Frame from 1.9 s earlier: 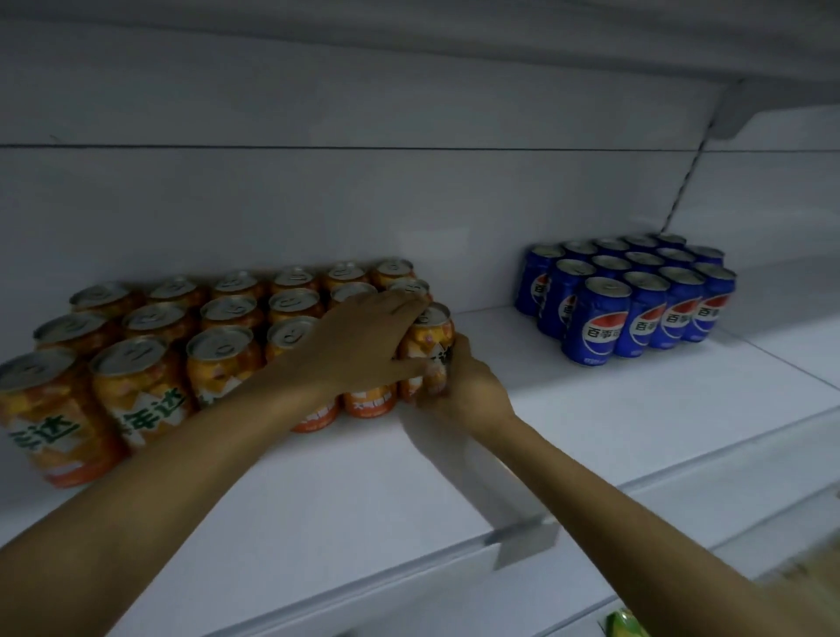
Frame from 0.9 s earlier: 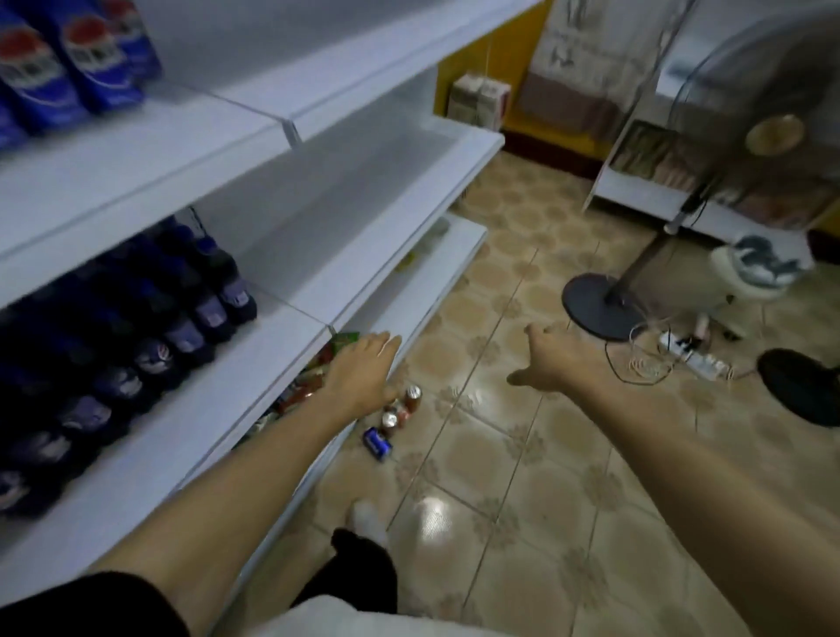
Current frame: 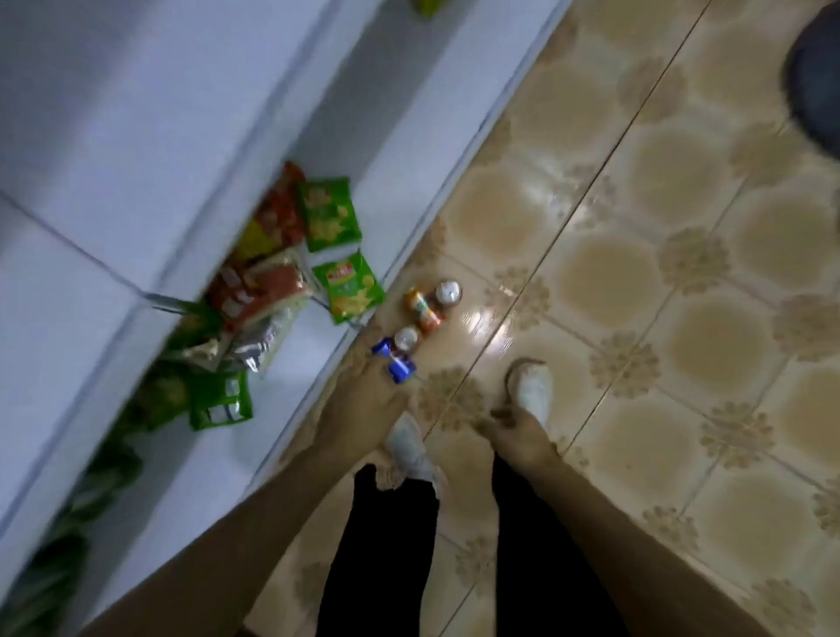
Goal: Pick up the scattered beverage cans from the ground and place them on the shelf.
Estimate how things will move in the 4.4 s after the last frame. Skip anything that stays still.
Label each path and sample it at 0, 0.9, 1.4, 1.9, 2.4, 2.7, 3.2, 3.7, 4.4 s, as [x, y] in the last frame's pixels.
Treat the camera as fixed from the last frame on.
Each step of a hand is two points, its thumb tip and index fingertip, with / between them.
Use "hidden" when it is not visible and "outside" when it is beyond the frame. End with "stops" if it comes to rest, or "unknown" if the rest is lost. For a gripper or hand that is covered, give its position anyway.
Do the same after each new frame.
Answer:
orange Mirinda can: [423, 310] [430, 315] [446, 255] hidden hidden hidden hidden hidden hidden
left hand: [399, 392]/[398, 355] [421, 290]/[414, 295] [423, 212]/[406, 220] unknown
right hand: [472, 420]/[485, 421] [437, 332]/[435, 334] [497, 263]/[455, 289] unknown

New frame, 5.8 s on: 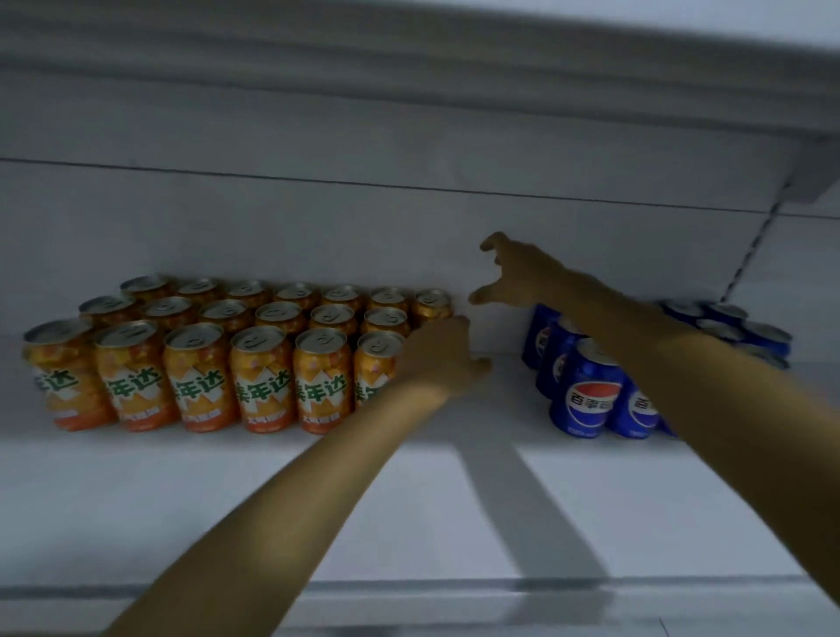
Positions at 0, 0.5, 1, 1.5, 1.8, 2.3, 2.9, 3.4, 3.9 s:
left hand: [487, 354]/[464, 320] [723, 406]/[698, 366] outside outside outside outside outside outside outside
right hand: [466, 302]/[483, 244] [818, 428]/[837, 339] outside outside outside outside outside outside outside

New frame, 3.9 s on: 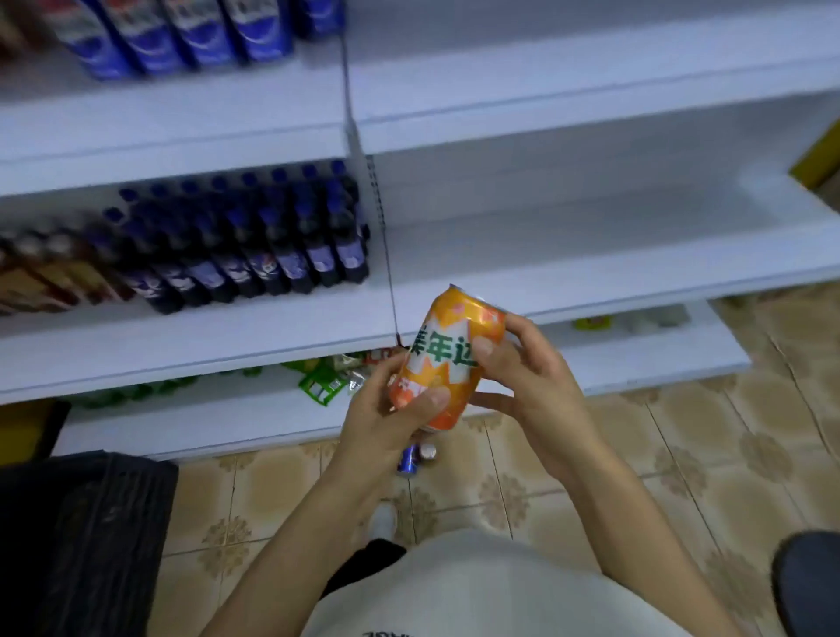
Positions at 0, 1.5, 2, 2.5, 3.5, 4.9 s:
orange Mirinda can: [449, 357] outside outside outside stops
left hand: [456, 396]/[430, 356] outside unknown
right hand: [474, 348]/[472, 317] outside outside outside [686, 10]/outside [416, 478]/[406, 479]

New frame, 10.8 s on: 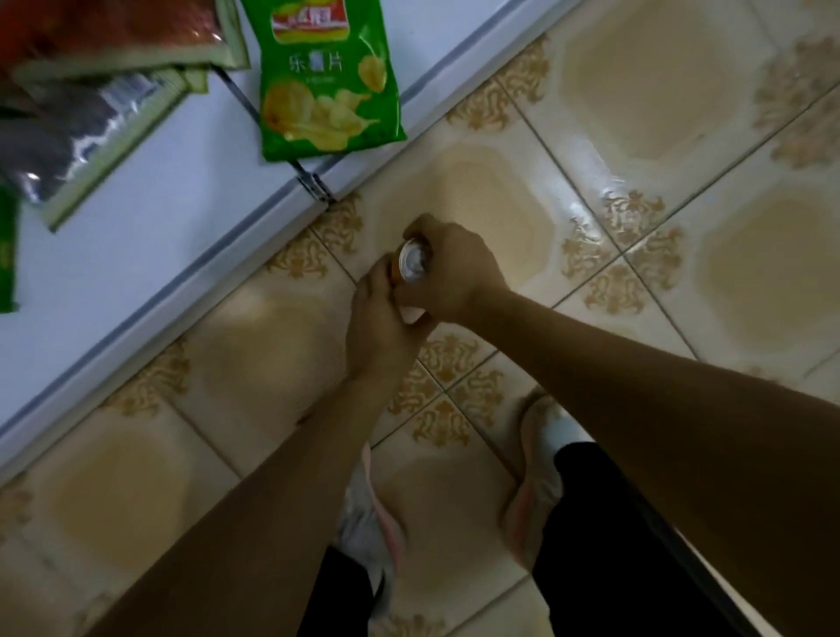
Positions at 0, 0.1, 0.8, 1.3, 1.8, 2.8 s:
orange Mirinda can: [412, 264] [421, 301] hidden hidden hidden hidden
left hand: [433, 312]/[393, 258] [443, 353]/[402, 285] unknown
right hand: [390, 293]/[404, 235] [395, 323]/[411, 259] unknown

